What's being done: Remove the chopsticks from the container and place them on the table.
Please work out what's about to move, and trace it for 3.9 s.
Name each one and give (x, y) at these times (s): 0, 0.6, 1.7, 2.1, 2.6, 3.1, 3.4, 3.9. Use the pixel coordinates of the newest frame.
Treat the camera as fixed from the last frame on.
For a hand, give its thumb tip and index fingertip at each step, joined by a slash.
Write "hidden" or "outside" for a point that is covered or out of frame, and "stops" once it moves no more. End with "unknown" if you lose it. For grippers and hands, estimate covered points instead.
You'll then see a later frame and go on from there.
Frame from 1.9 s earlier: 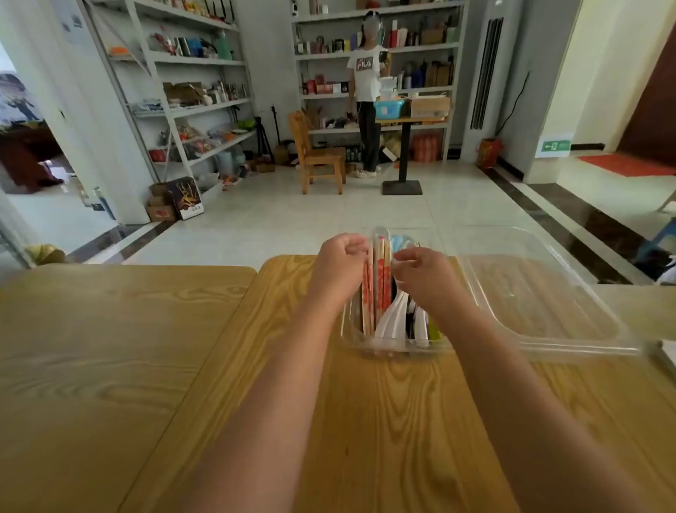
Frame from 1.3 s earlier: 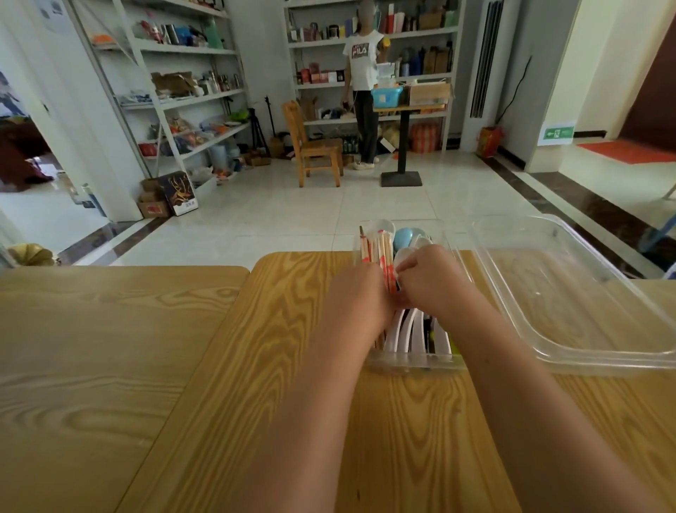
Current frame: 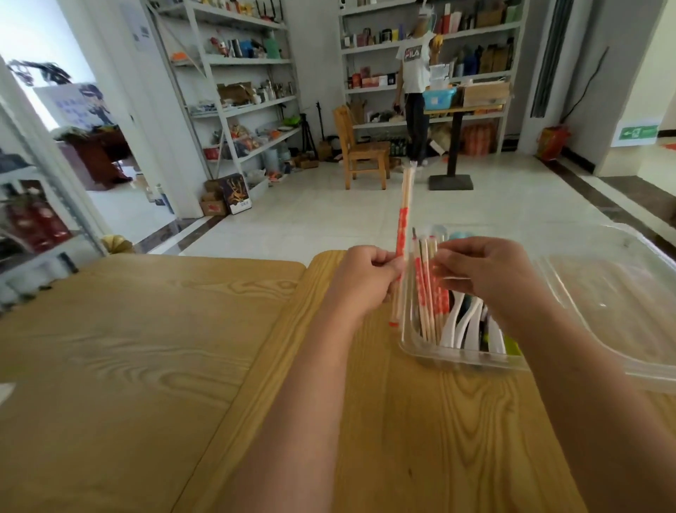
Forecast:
red-printed wrapped chopsticks: (401, 245) (328, 305) (329, 318) stops
red-printed wrapped chopsticks: hidden hidden hidden (441, 281) (453, 246) (354, 265) (313, 305) (320, 313)
left hand: (402, 259)/(406, 266) (332, 306)/(330, 319) (422, 304)/(431, 291) (416, 302)/(423, 288) (426, 285)/(428, 280) (347, 300)/(348, 307) (305, 332)/(303, 339) (332, 331)/(319, 333)
right hand: (441, 255)/(437, 251) (420, 282)/(419, 278) (442, 295)/(445, 290) (428, 304)/(440, 306) (441, 274)/(446, 288) (424, 261)/(433, 282) (412, 272)/(423, 291) (415, 275)/(425, 289)

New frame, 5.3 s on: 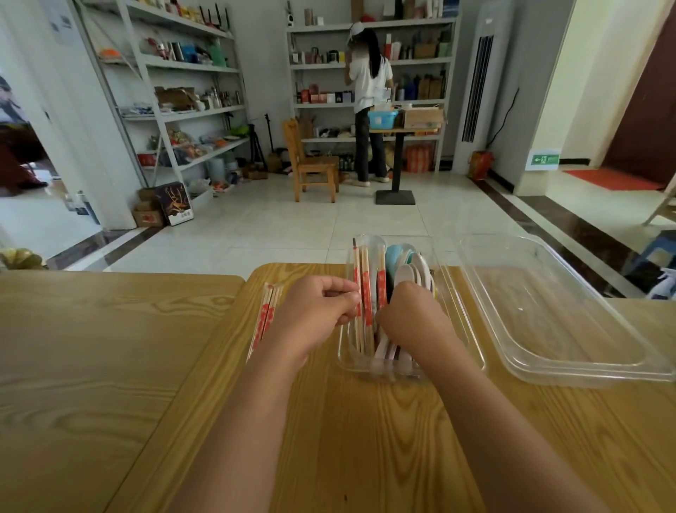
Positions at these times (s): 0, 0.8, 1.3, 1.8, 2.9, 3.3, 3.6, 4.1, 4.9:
red-printed wrapped chopsticks: (381, 288) (372, 256) (284, 287) (269, 339) hidden hidden hidden (277, 356) (277, 356)
red-printed wrapped chopsticks: hidden hidden hidden hidden (374, 285) (371, 253) (323, 256) (276, 326) hidden
left hand: (355, 293)/(359, 286) (345, 282)/(350, 275) (301, 298)/(300, 303) (270, 344)/(268, 345) (347, 301)/(348, 300) (357, 293)/(356, 293) (320, 293)/(320, 298) (281, 359)/(281, 364) (330, 287)/(332, 295)
right hand: (391, 311)/(392, 312) (370, 269)/(369, 284) (361, 270)/(360, 286) (362, 269)/(363, 287) (380, 308)/(385, 306) (367, 282)/(367, 291) (359, 279)/(359, 290) (372, 279)/(371, 290) (363, 318)/(372, 319)

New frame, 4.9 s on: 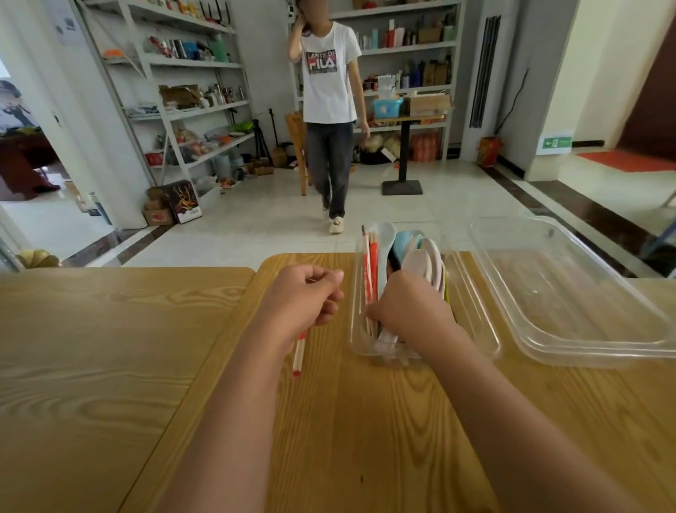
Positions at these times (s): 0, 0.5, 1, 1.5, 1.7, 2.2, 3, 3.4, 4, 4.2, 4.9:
red-printed wrapped chopsticks: (368, 283) (370, 270) (359, 241) (309, 252) (279, 279) (295, 319) hidden hidden hidden hidden hidden
dark brown chopstick: hidden hidden hidden hidden hidden (365, 277) (365, 277) (366, 255) (348, 257) (329, 263) (301, 325)
left hand: (339, 273)/(342, 281) (343, 272)/(347, 279) (343, 263)/(348, 266) (313, 265)/(316, 267) (283, 283)/(285, 293) (284, 323)/(284, 326) (340, 270)/(342, 267) (333, 265)/(339, 264) (346, 259)/(352, 264) (347, 271)/(350, 278) (301, 322)/(308, 328)
right hand: (374, 305)/(383, 304) (378, 299)/(385, 305) (365, 275)/(376, 287) (347, 282)/(362, 303) (357, 276)/(367, 293) (365, 278)/(375, 293) (384, 280)/(394, 287) (367, 294)/(368, 290) (363, 287)/(368, 306) (348, 299)/(352, 315) (366, 269)/(379, 299)

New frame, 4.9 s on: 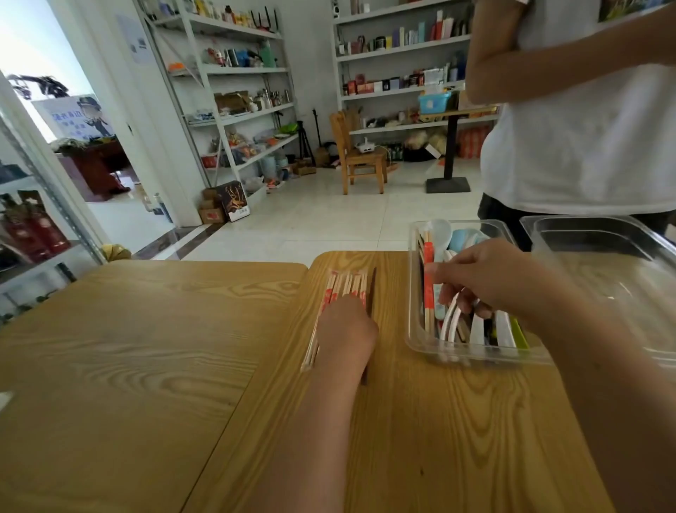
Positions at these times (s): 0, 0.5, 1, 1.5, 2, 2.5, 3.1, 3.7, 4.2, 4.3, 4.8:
dark brown chopstick: (369, 317) (366, 335) stops
orange-red wrapped chopsticks: (429, 283) (429, 283) (429, 283) (431, 273) (429, 251) (354, 261) (368, 308) (367, 331) hidden hidden hidden
left hand: (355, 317)/(363, 323) (358, 307)/(355, 311) (405, 272)/(399, 293) (403, 268)/(396, 292) (400, 261)/(404, 278) (363, 265)/(366, 278) (362, 317)/(360, 317) (379, 278)/(383, 284) (410, 276)/(413, 277) (413, 276)/(416, 277) (409, 270)/(411, 277)
right hand: (426, 266)/(439, 297) (455, 274)/(460, 294) (438, 299)/(441, 298) (433, 311)/(436, 315) (436, 288)/(445, 304) (410, 274)/(424, 297) (433, 269)/(443, 291) (467, 274)/(470, 289) (436, 298)/(434, 291) (440, 294)/(439, 285) (432, 309)/(432, 298)

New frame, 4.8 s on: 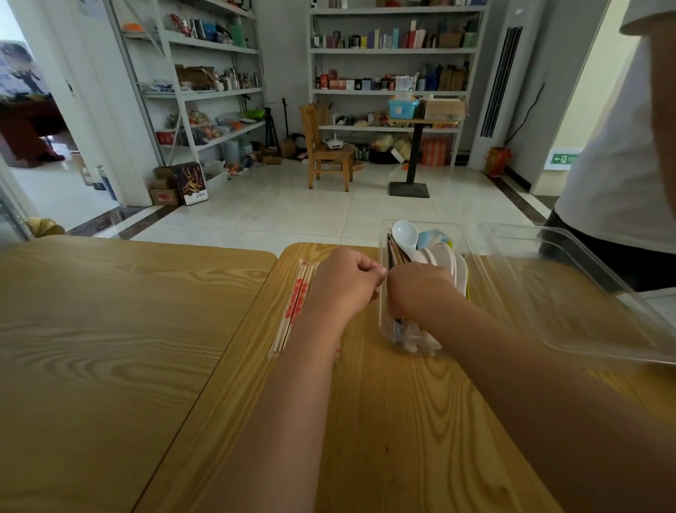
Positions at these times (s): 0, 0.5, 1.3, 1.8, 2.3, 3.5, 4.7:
red-printed wrapped chopsticks: hidden hidden (408, 255) (425, 244) (442, 259) (345, 299) (360, 310)
black chopstick with blue band: hidden hidden (406, 255) (425, 243) (427, 261) stops
left hand: (385, 263)/(386, 270) (379, 267)/(380, 286) (378, 306)/(385, 301) (381, 273)/(382, 254) (397, 281)/(398, 265) (336, 300)/(334, 305) (376, 268)/(375, 273)
right hand: (401, 302)/(401, 292) (401, 314)/(407, 315) (395, 287)/(398, 285) (401, 272)/(405, 277) (423, 274)/(435, 290) (412, 252)/(410, 266) (402, 304)/(405, 304)

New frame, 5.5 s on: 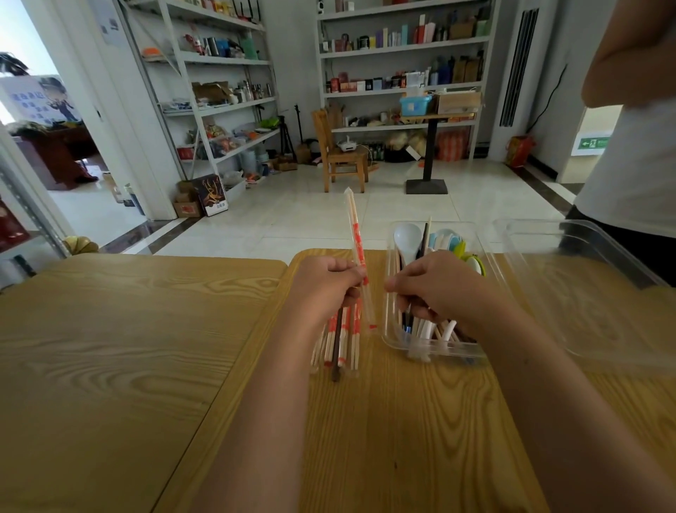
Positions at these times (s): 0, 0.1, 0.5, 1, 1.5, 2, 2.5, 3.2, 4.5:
red-printed wrapped chopsticks: (360, 259) (346, 266) (361, 313) (358, 322) (358, 322) (358, 322) hidden hidden hidden
pale wooden chopstick: (427, 243) (427, 243) (427, 243) (421, 276) (410, 268) (370, 230) (359, 313) (358, 329) (359, 338)
black chopstick with blue band: (417, 264) (417, 264) (417, 264) (417, 264) (417, 264) (417, 264) (417, 264) (417, 264) (401, 248)
left hand: (361, 269)/(364, 273) (347, 275)/(350, 279) (353, 314)/(352, 321) (363, 284)/(356, 304) (382, 278)/(379, 294) (373, 263)/(376, 267) (357, 310)/(352, 319) (350, 309)/(348, 314) (376, 258)/(378, 273)
right hand: (387, 282)/(391, 298) (396, 276)/(397, 290) (412, 274)/(417, 290) (423, 296)/(432, 301) (416, 301)/(421, 304) (378, 287)/(381, 304) (401, 266)/(403, 280) (428, 291)/(435, 307) (394, 282)/(413, 291)

